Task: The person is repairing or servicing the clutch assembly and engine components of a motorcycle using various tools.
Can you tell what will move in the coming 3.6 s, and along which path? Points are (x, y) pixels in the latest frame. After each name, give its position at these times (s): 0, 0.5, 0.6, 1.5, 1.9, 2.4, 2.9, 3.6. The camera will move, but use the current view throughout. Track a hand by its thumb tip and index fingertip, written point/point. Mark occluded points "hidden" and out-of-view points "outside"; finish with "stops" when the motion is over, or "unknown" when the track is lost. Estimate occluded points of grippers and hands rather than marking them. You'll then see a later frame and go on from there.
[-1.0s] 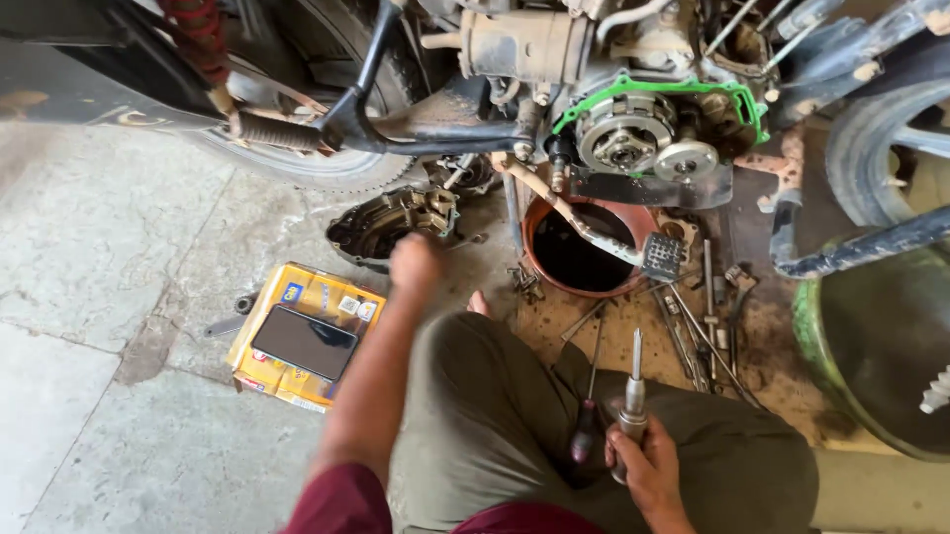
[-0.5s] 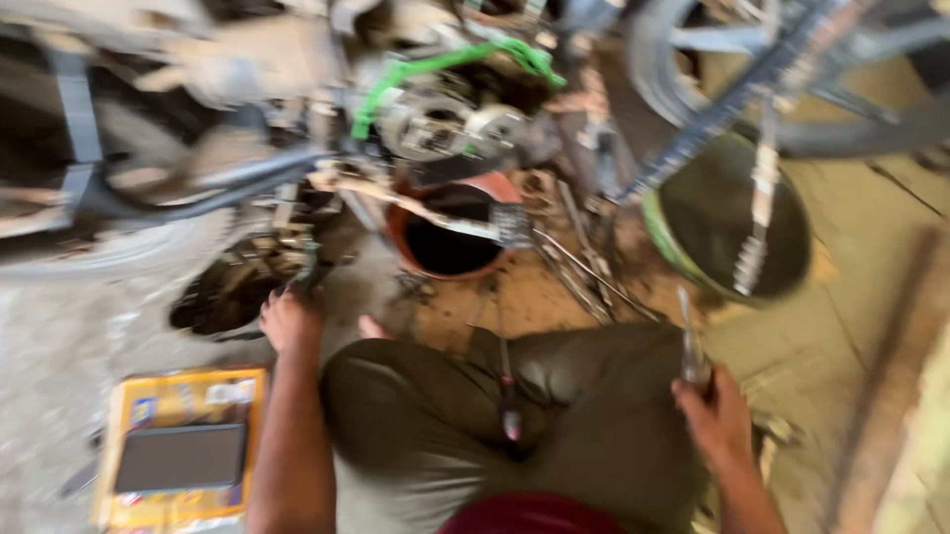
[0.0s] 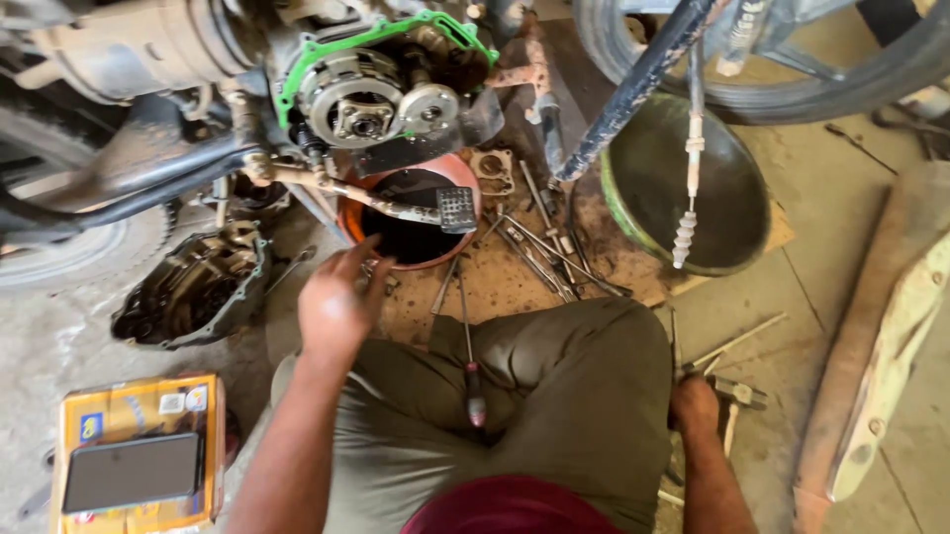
round silver rotor cover: (427, 108) (427, 108) (427, 108) (427, 101) (424, 100) (426, 99) (417, 140) (448, 241)
left hand: (388, 265)/(370, 241) (383, 249)/(349, 252) (388, 247)/(357, 254) (383, 259)/(353, 249) (385, 259)/(353, 249) (383, 258)/(347, 249) (381, 257)/(346, 250) (387, 255)/(359, 260)
right hand: (670, 378)/(683, 381) (642, 310)/(653, 303) (581, 287)/(590, 268) (435, 122)/(450, 68) (435, 119)/(449, 67) (439, 121)/(453, 66) (433, 151)/(441, 135) (458, 240)/(468, 225)

